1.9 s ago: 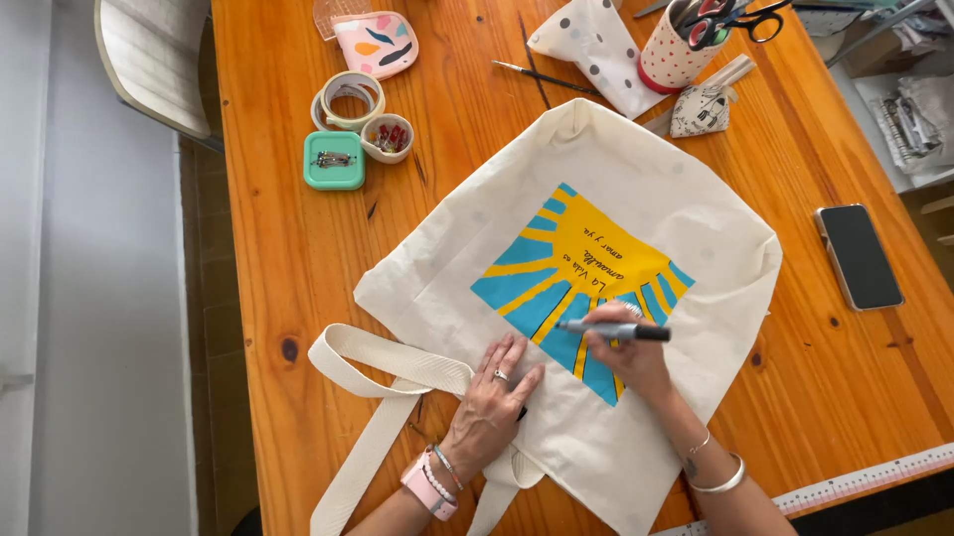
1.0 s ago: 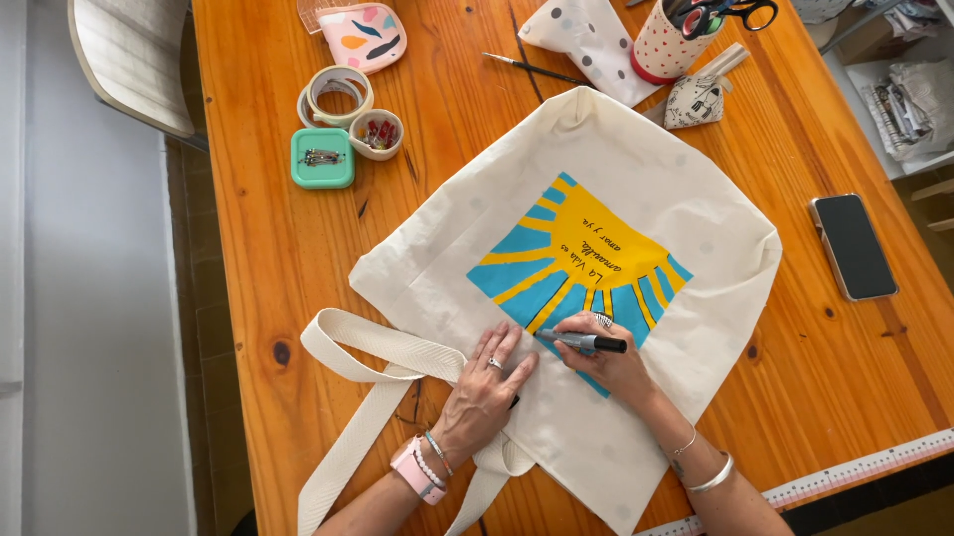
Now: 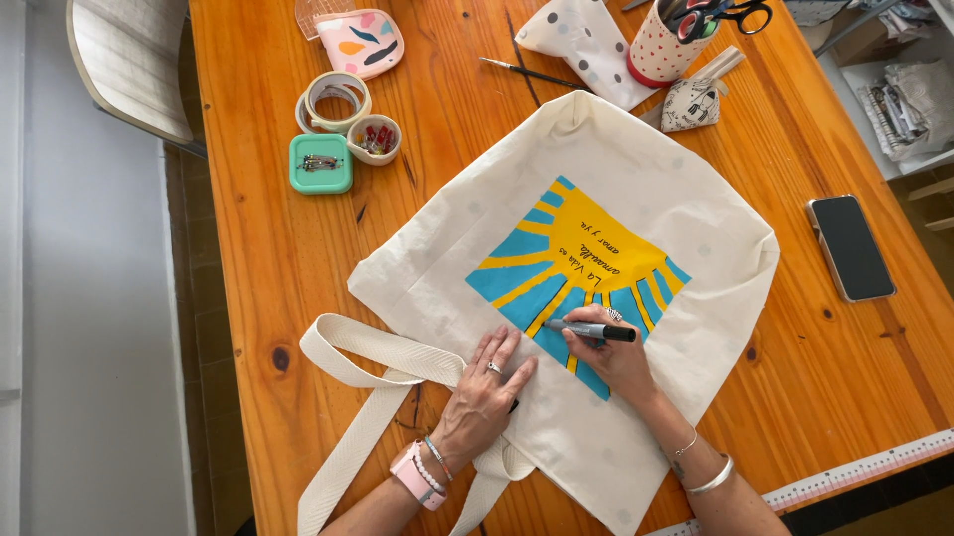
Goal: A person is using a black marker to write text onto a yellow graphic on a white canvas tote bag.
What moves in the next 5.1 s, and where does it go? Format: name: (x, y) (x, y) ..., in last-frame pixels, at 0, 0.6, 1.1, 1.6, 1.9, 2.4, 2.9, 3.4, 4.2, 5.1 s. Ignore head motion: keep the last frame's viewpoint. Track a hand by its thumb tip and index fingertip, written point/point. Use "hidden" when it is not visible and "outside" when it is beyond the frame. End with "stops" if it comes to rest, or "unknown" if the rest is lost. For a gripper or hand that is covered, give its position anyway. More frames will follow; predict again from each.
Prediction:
black marker with grey barrel: (590, 329) (601, 318) (610, 309) (616, 303) (618, 300) (585, 344) (588, 335) (602, 319) (616, 302) (716, 289)
black marker cap: (514, 405) (514, 405) (513, 405) (513, 405) (512, 406) (514, 406) (513, 406) (513, 407) (513, 406) (462, 361)
left hand: (504, 374)/(534, 360) (503, 376)/(534, 360) (501, 376)/(534, 359) (505, 375)/(534, 360) (502, 376)/(534, 362) (503, 374)/(535, 360) (502, 375)/(534, 359) (502, 375)/(533, 359) (501, 376)/(534, 359) (463, 346)/(467, 323)
right hand: (564, 338)/(566, 321) (573, 327)/(576, 310) (580, 314)/(585, 300) (589, 304)/(594, 292) (591, 300)/(597, 289) (560, 354)/(561, 336) (562, 345)/(564, 326) (576, 327)/(578, 307) (590, 305)/(594, 291) (707, 281)/(705, 284)

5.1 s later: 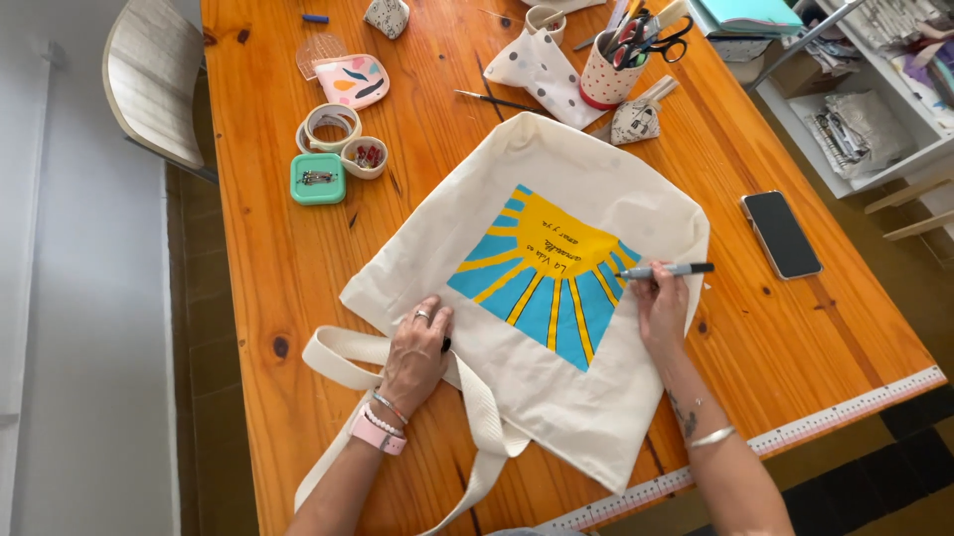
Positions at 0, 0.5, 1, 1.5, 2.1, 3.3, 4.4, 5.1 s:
white canvas tote bag with sun graphic: (543, 278) (553, 290) (560, 286) stops
black marker with grey barrel: (665, 270) (651, 221) (585, 298) (575, 299) (574, 288) (567, 290) (566, 303) (569, 303)
black marker cap: (446, 344) (488, 425) (492, 322) (492, 318) (494, 308) stops
left hand: (447, 330)/(450, 310) (493, 418)/(493, 411) (490, 311)/(514, 295) (495, 304)/(520, 295) (500, 294)/(521, 284) stops
right hand: (657, 263)/(655, 266) (640, 215)/(636, 217) (553, 299)/(556, 297) (541, 291)/(547, 289) (548, 283)/(544, 275) (542, 286)/(537, 278) (539, 303)/(534, 295) (545, 302)/(539, 293)

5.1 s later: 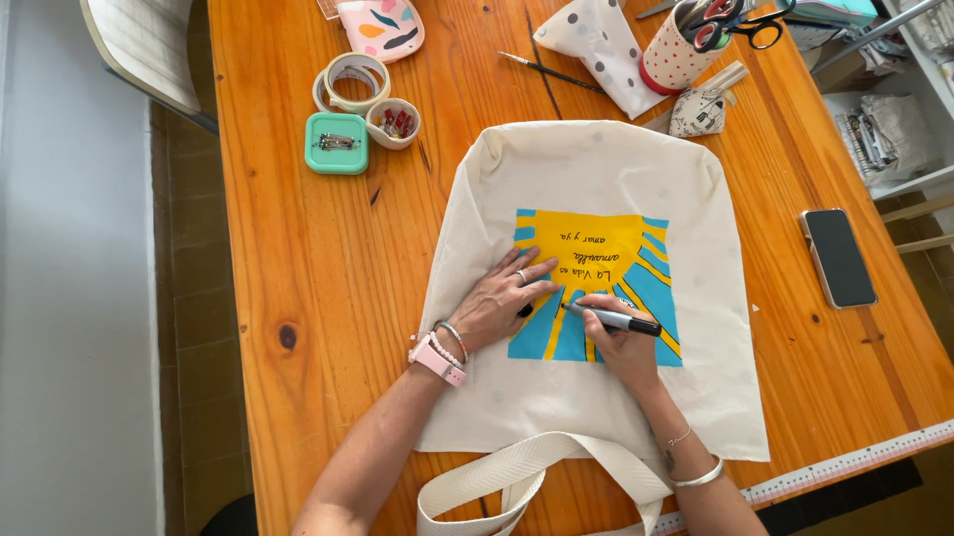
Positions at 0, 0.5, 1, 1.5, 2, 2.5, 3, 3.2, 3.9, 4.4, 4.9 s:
black marker with grey barrel: (614, 317) (612, 308) (608, 320) (603, 336) (596, 355) (592, 363) (614, 300) (616, 299) (617, 310) stops
right hand: (586, 313)/(581, 303) (583, 300)/(577, 287) (577, 317)/(572, 308) (573, 333)/(568, 322) (565, 355)/(557, 343) (561, 363)/(554, 351) (588, 293)/(580, 285) (591, 291)/(582, 284) (592, 302)/(581, 297) stops

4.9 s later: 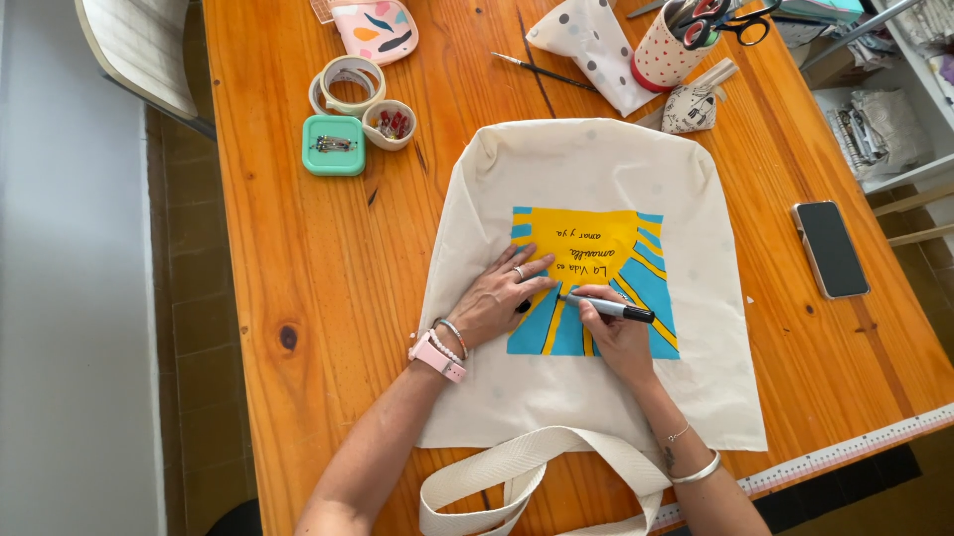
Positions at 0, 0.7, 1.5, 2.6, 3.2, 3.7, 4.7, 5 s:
black marker with grey barrel: (608, 307) (607, 306) (598, 326) (624, 299) (645, 292) (621, 295) (617, 297) (618, 303)
black marker cap: (523, 307) (522, 306) (523, 305) (541, 297) (552, 272) stops
left hand: (533, 291)/(556, 284) (534, 290)/(556, 284) (532, 291)/(557, 284) (549, 279)/(565, 277) (547, 270)/(574, 271) stops
right hand: (581, 299)/(572, 290) (581, 301)/(572, 294) (571, 327)/(561, 321) (595, 294)/(597, 281) (618, 283)/(613, 268) (589, 289)/(586, 278) (584, 291)/(583, 280) (582, 298)/(581, 287)

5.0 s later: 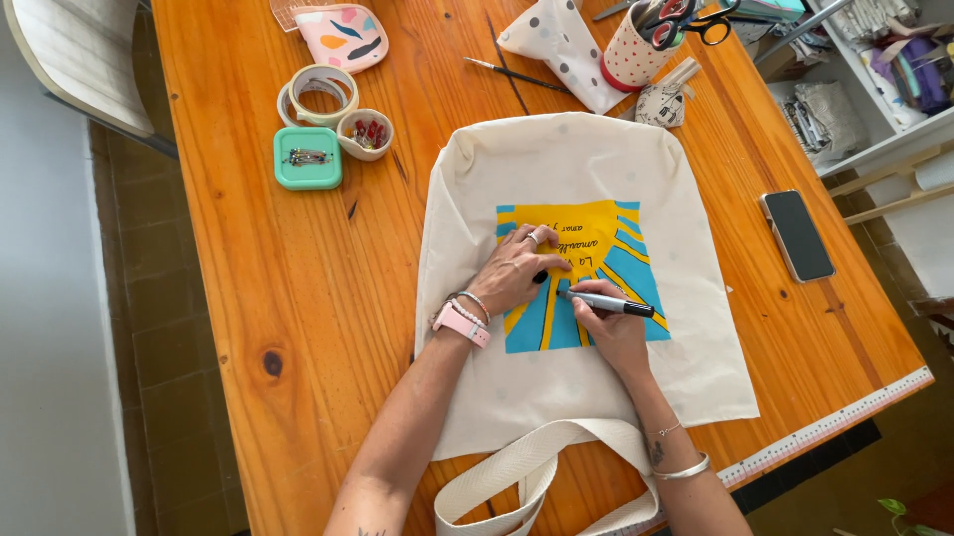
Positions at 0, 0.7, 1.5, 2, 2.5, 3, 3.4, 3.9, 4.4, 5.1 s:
black marker with grey barrel: (610, 302) (606, 319) (601, 350) (619, 323) (610, 289) (608, 305) (605, 326) (600, 349) (681, 377) (738, 298)
black marker cap: (541, 277) (540, 275) (540, 275) (539, 276) (540, 276) (540, 275) (539, 277) (540, 277) (505, 251) (511, 319)
left hand: (538, 271)/(565, 273) (536, 272)/(565, 273) (535, 272)/(565, 274) (533, 272)/(565, 274) (537, 271)/(565, 273) (536, 271)/(565, 273) (535, 272)/(566, 273) (537, 271)/(567, 274) (512, 241)/(521, 219) (514, 299)/(520, 285)
right hand: (574, 299)/(572, 288) (573, 319)/(571, 307) (568, 351)/(563, 339) (582, 322)/(580, 309) (579, 285)/(576, 275) (575, 306)/(572, 294) (572, 327)/(567, 315) (568, 354)/(563, 341) (658, 367)/(660, 340) (716, 280)/(709, 245)

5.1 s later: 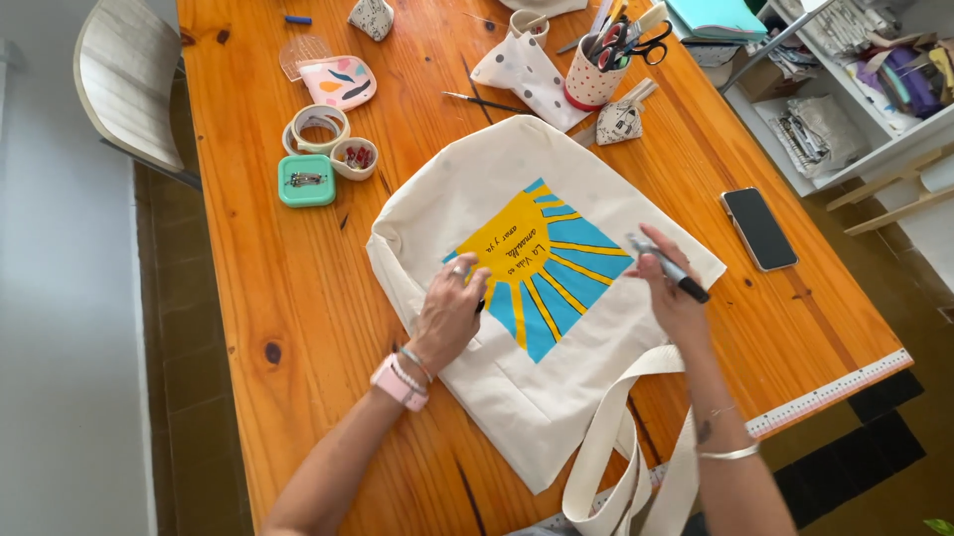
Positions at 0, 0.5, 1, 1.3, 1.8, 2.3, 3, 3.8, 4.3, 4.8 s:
black marker with grey barrel: (668, 268) (564, 280) (551, 281) (550, 279) (551, 281) (553, 295) (557, 326) (560, 277) (559, 279) (561, 294)
black marker cap: (480, 305) (494, 289) stops
left hand: (482, 288)/(486, 275) (495, 278)/(511, 276) stops
right hand: (646, 254)/(640, 225) (539, 281)/(536, 271) (529, 284)/(521, 273) (528, 283)/(520, 273) (528, 286)/(521, 282) (531, 301)/(522, 295) (534, 333)/(525, 331) (537, 280)/(527, 272) (537, 284)/(527, 278) (540, 297)/(529, 293)

